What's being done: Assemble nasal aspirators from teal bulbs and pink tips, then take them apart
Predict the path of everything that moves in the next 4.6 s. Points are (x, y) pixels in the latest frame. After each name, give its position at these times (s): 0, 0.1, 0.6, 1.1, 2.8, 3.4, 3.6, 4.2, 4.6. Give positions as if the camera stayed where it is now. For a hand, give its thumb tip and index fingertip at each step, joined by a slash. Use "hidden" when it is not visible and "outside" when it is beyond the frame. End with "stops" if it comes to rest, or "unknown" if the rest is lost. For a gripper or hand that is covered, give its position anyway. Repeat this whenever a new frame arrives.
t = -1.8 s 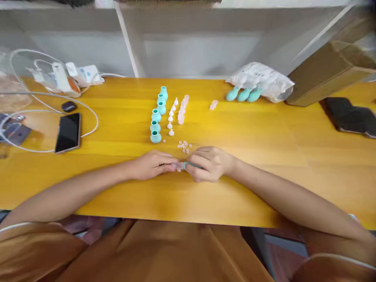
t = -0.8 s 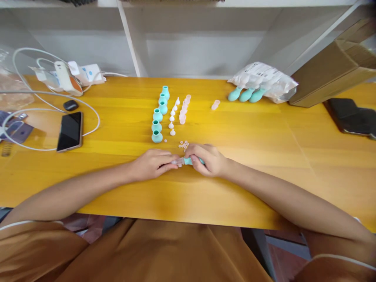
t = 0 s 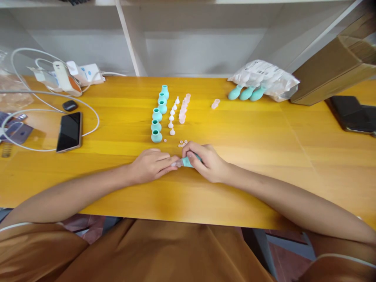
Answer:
teal nasal aspirator with pale tip: (184, 162) (184, 163) (181, 164) (177, 156) hidden (276, 92) stops
left hand: (176, 168)/(178, 162) (176, 168)/(177, 163) (177, 169)/(174, 165) (167, 156)/(166, 164) (170, 163)/(170, 170) stops
right hand: (187, 154)/(185, 160) (187, 155)/(185, 161) (184, 171)/(179, 160) (182, 151)/(177, 149) unknown

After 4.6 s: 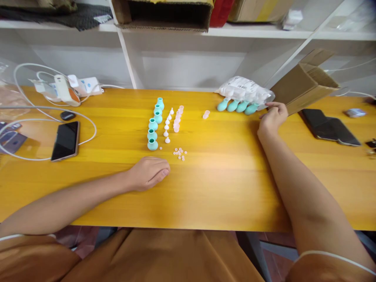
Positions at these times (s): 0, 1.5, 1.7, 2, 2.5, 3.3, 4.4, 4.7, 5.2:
white and clear plastic bag: (246, 91) (285, 55) (252, 35) (221, 15) outside outside stops
left hand: (167, 171)/(165, 177) (168, 172)/(165, 177) (169, 171)/(165, 177) (169, 174)/(166, 178) (169, 177)/(168, 180) (170, 174)/(166, 179) (144, 146)/(141, 149) (149, 147)/(142, 141) (154, 148)/(146, 139)
right hand: (269, 110)/(263, 104) (319, 73)/(317, 55) unknown

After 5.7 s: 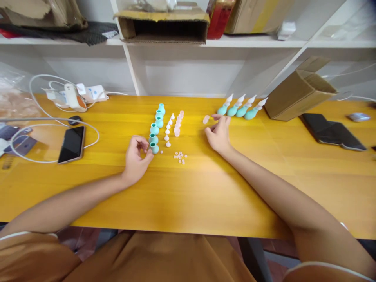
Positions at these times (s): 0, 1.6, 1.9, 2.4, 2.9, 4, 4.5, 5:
translucent pink connector: (206, 119) (206, 119) (206, 118) (203, 123) (202, 125) (201, 127) stops
left hand: (152, 150)/(146, 146) (158, 168)/(157, 175) (159, 168)/(158, 175) (162, 177)/(161, 184) (163, 178)/(162, 186) (166, 184)/(164, 188) stops
right hand: (207, 129)/(210, 118) (215, 116)/(216, 111) (202, 120)/(205, 111) (200, 125)/(202, 121) (199, 128)/(199, 124) (200, 130)/(199, 130) (203, 131)/(201, 123) (171, 146)/(166, 144)

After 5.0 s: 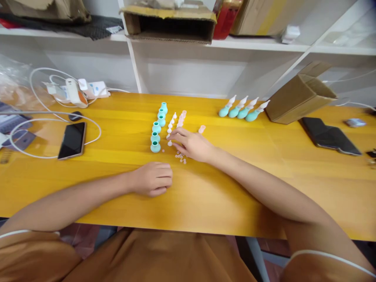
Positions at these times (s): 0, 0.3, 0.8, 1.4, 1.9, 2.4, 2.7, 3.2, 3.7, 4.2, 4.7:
pale cone-shaped nozzle tip: (170, 143) (172, 146) (175, 183) (173, 179) (173, 177) (172, 176) (174, 175) (173, 173) (175, 169) stops
tiny pale pink valve: hidden hidden hidden hidden (185, 155) (189, 150) (179, 168) (176, 172) (178, 169) stops
left hand: (169, 185)/(166, 189) (168, 180)/(168, 184) (172, 184)/(178, 183) (170, 179)/(172, 178) (171, 177)/(172, 179) (170, 176)/(171, 176) (173, 177)/(172, 176) (173, 176)/(170, 175) (175, 173)/(175, 170) stops
right hand: (174, 145)/(168, 143) (175, 143)/(172, 146) (175, 181)/(176, 176) (191, 157)/(187, 151) (188, 157)/(186, 155) (188, 151)/(190, 151) (179, 171)/(180, 168) (177, 175)/(175, 174) (179, 172)/(175, 170) (180, 170)/(179, 169) (181, 171)/(178, 172)

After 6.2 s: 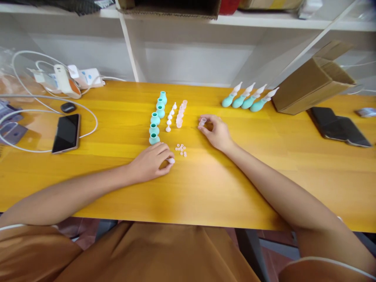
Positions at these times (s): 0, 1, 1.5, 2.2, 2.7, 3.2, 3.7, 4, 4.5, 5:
translucent pink connector: (202, 122) (170, 168) (169, 165) (175, 161) (177, 162) (177, 161) (175, 158) (176, 157) (176, 159) (177, 161)
pale cone-shaped nozzle tip: (172, 161) (165, 167) (162, 167) hidden hidden hidden hidden hidden hidden hidden
tiny pale pink valve: hidden (184, 148) (184, 149) (187, 144) (179, 159) (179, 159) hidden hidden hidden hidden
left hand: (171, 162)/(171, 161) (176, 179)/(171, 168) (176, 178)/(168, 167) (170, 162)/(175, 162) (173, 166)/(178, 164) (174, 166)/(177, 164) (172, 161)/(174, 160) (172, 161)/(174, 159) (173, 163)/(176, 162) (174, 165)/(177, 163)
right hand: (199, 126)/(200, 119) (191, 143)/(190, 143) (185, 150)/(184, 149) (189, 145)/(187, 146) (181, 159)/(178, 162) (182, 162)/(179, 161) (184, 167)/(173, 153) (183, 167)/(173, 155) (183, 164)/(174, 156) (181, 162)/(177, 158)

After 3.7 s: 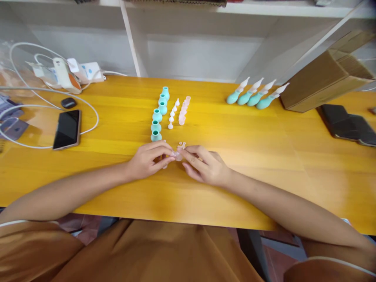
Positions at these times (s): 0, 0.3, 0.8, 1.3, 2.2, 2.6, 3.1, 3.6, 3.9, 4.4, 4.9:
translucent pink connector: (177, 156) (178, 155) (178, 157) (180, 160) (178, 159) (179, 159) (179, 158) (183, 154) (185, 150) (183, 150) (175, 207)
left hand: (173, 159)/(176, 158) (173, 159)/(175, 157) (175, 161)/(178, 160) (175, 164)/(179, 161) (175, 163)/(179, 161) (175, 164)/(179, 161) (175, 163)/(178, 160) (167, 155)/(171, 154) (162, 162)/(172, 161) (167, 165)/(172, 164) (166, 162)/(170, 160)
right hand: (186, 165)/(176, 151) (185, 165)/(175, 153) (185, 162)/(176, 154) (183, 161)/(179, 156) (183, 162)/(180, 159) (185, 162)/(178, 159) (181, 167)/(179, 153) (182, 163)/(184, 148) (185, 159)/(191, 147) (186, 157)/(188, 150) (172, 215)/(165, 193)

